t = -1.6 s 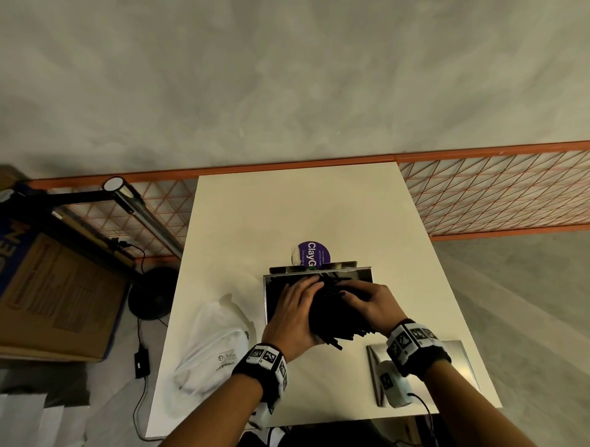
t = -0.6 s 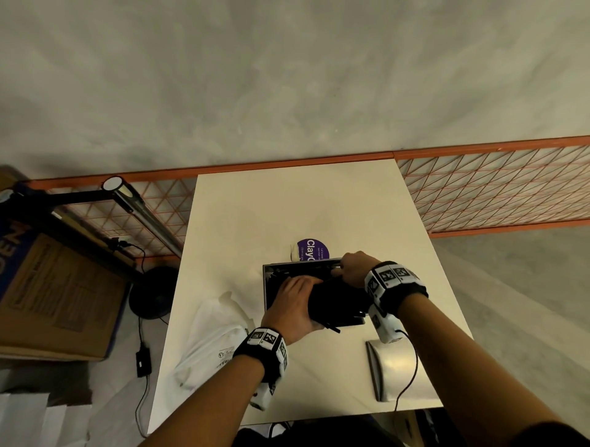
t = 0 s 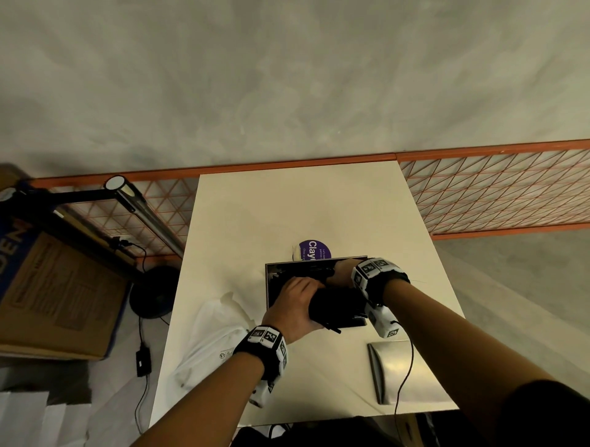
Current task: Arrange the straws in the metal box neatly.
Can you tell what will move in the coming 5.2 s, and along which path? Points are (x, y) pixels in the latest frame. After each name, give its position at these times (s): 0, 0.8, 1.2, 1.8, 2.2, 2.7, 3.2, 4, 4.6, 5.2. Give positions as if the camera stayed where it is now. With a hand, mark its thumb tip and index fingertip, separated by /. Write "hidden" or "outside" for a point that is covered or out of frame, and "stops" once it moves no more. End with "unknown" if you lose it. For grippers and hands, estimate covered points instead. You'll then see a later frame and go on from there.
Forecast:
large bundle of black straws: (330, 303) (330, 306) (330, 308) (334, 291) (334, 281) (339, 276) (336, 275) (330, 275) (324, 278) (326, 277)
left hand: (327, 323)/(323, 292) (327, 325)/(324, 297) (327, 328)/(323, 299) (327, 319)/(314, 277) (332, 305)/(317, 259) (333, 296)/(323, 262) (325, 296)/(325, 251) (312, 285)/(314, 260) (324, 310)/(317, 258) (330, 295)/(325, 271)
right hand: (317, 278)/(322, 273) (329, 284)/(331, 278) (325, 287)/(328, 278) (342, 283)/(328, 265) (333, 274)/(317, 263) (357, 244)/(354, 254) (357, 240)/(353, 249) (359, 251)/(353, 246) (351, 256)/(348, 244) (342, 266)/(341, 252)

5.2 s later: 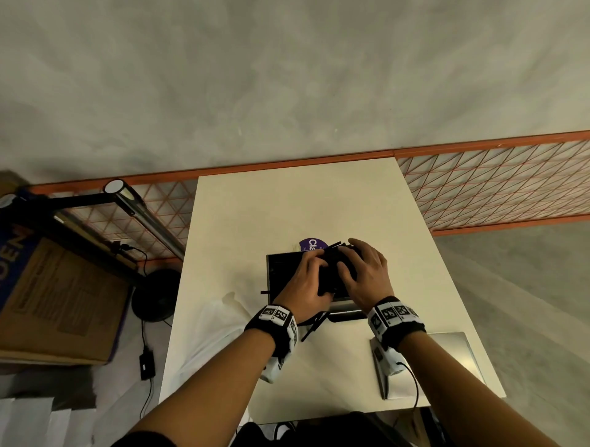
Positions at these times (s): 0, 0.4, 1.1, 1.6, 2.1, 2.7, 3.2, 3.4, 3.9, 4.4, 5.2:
large bundle of black straws: (326, 274) (326, 274) (324, 273) (327, 274) (325, 269) (325, 275) (334, 267) (336, 262) (333, 253) (333, 253) (336, 267)
small bunch of black straws: (313, 326) (313, 326) (313, 326) (313, 326) (313, 326) (313, 326) (313, 326) (313, 326) (313, 326) (307, 338) (311, 375)
left hand: (331, 292)/(326, 268) (334, 276)/(338, 263) (313, 287)/(314, 261) (321, 286)/(320, 276) (319, 285)/(317, 252) (323, 311)/(319, 262) (323, 303)/(320, 249) (323, 298)/(321, 244) (319, 287)/(319, 238) (320, 289)/(319, 240) (322, 303)/(320, 248)
right hand: (343, 263)/(341, 248) (349, 256)/(344, 245) (345, 260)/(346, 247) (360, 251)/(357, 242) (340, 247)/(343, 233) (342, 265)/(342, 244) (336, 283)/(332, 290) (328, 298)/(324, 306) (310, 304)/(313, 314) (317, 309)/(312, 323) (307, 386)/(307, 397)

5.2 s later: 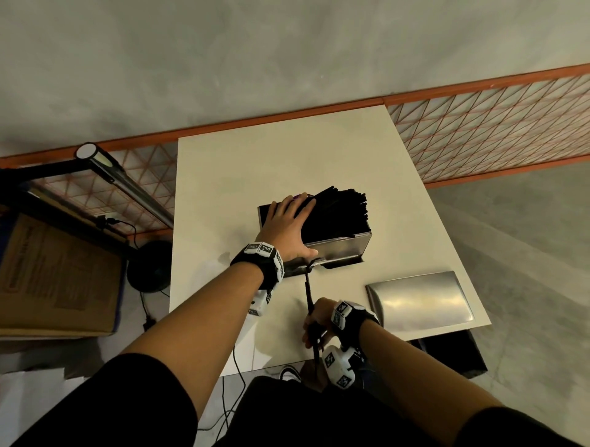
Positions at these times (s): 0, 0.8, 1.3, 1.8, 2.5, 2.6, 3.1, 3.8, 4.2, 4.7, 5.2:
large bundle of black straws: (330, 217) (318, 224) (325, 222) (320, 224) (322, 223) (322, 224) (324, 222) (331, 222) (329, 219) (326, 218) (325, 215)
small bunch of black straws: (312, 313) (342, 179) hidden hidden hidden hidden hidden hidden hidden hidden hidden
left hand: (318, 253)/(312, 199) (299, 216)/(304, 192) (309, 232)/(304, 211) (310, 249)/(305, 207) (310, 242)/(314, 204) (311, 240)/(315, 203) (321, 236)/(320, 198) (340, 249)/(320, 202) (337, 235)/(314, 202) (314, 232)/(304, 202) (313, 238)/(303, 203)
right hand: (308, 330)/(309, 340) (319, 197)/(311, 197) (348, 178)/(348, 171) (344, 202)/(355, 191) (354, 195)/(353, 188) (361, 193)/(359, 187) (350, 202)/(345, 197) (366, 226)/(367, 229) (353, 235)/(356, 224) (338, 230)/(347, 211) (328, 235)/(336, 204)

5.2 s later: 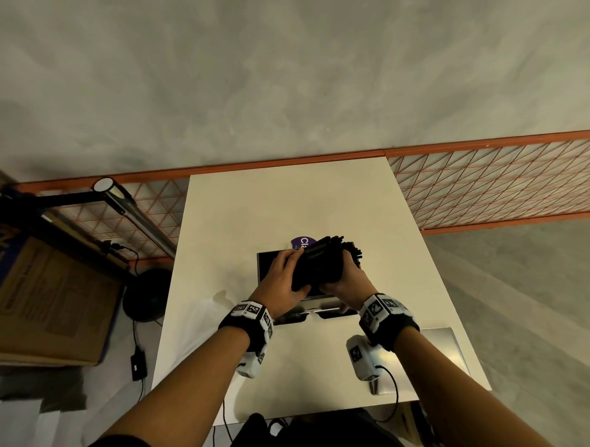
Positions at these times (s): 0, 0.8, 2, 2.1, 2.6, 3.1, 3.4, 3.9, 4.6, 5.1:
left hand: (308, 286)/(301, 250) (303, 293)/(298, 250) (309, 280)/(312, 245) (310, 281)/(310, 248) (309, 281)/(305, 253) (313, 286)/(308, 254) (318, 290)/(310, 252) (321, 272)/(321, 242) (313, 286)/(316, 245) (323, 300)/(306, 250)
right hand: (322, 284)/(333, 253) (306, 290)/(315, 265) (348, 256)/(349, 249) (357, 261)/(361, 251) (350, 287)/(361, 281) (326, 291)/(321, 291) (333, 269)/(333, 273) (366, 232)/(363, 237) (353, 257)/(355, 259) (331, 279)/(340, 269)

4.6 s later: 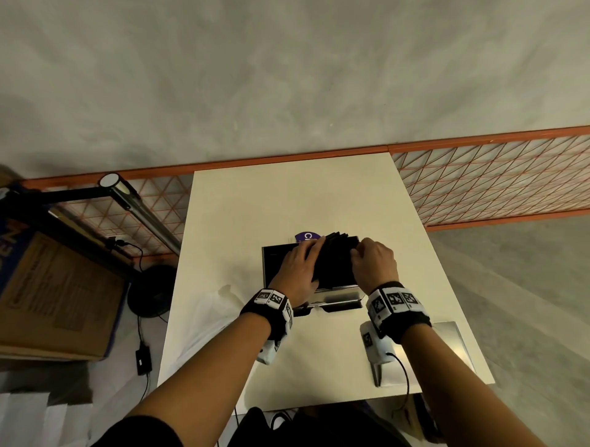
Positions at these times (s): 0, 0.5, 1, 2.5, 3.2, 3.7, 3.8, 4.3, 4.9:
large bundle of black straws: (329, 262) (328, 262) (327, 261) (327, 256) (329, 259) (331, 263) (330, 263) (321, 263) (317, 265)
left hand: (318, 280)/(320, 238) (328, 293)/(310, 243) (328, 288)/(309, 243) (328, 286)/(310, 237) (314, 280)/(317, 236) (311, 282)/(321, 243) (313, 283)/(324, 243) (314, 284)/(313, 240) (323, 280)/(338, 243)
right hand: (357, 250)/(359, 253) (335, 272)/(344, 262) (327, 277)/(342, 254) (330, 266)/(336, 256) (341, 260)/(338, 250) (374, 248)/(375, 245) (362, 243)/(367, 236) (342, 245)/(350, 232) (355, 237)/(356, 230)

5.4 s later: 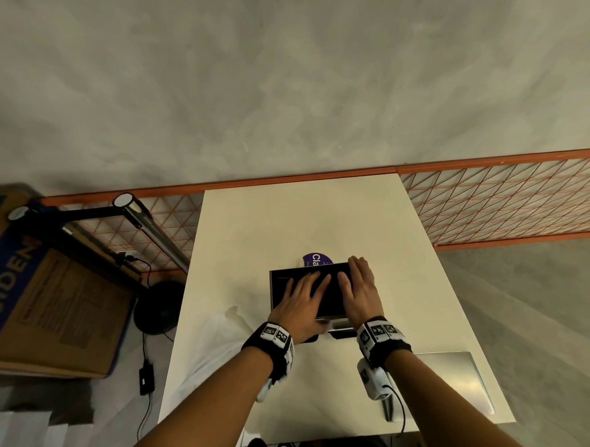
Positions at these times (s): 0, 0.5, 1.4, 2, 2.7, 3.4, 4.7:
large bundle of black straws: (325, 291) (324, 292) (327, 308) (328, 311) (333, 320) (334, 321) (334, 307)
left hand: (333, 323)/(325, 274) (334, 320)/(326, 272) (340, 338)/(326, 297) (338, 340)/(328, 299) (340, 347)/(328, 311) (337, 345)/(326, 308) (341, 334)/(324, 289)
right hand: (342, 274)/(350, 259) (345, 281)/(349, 277) (336, 295)/(346, 301) (336, 294)/(342, 295) (326, 292)/(327, 290) (317, 291)/(322, 295) (335, 303)/(325, 293)

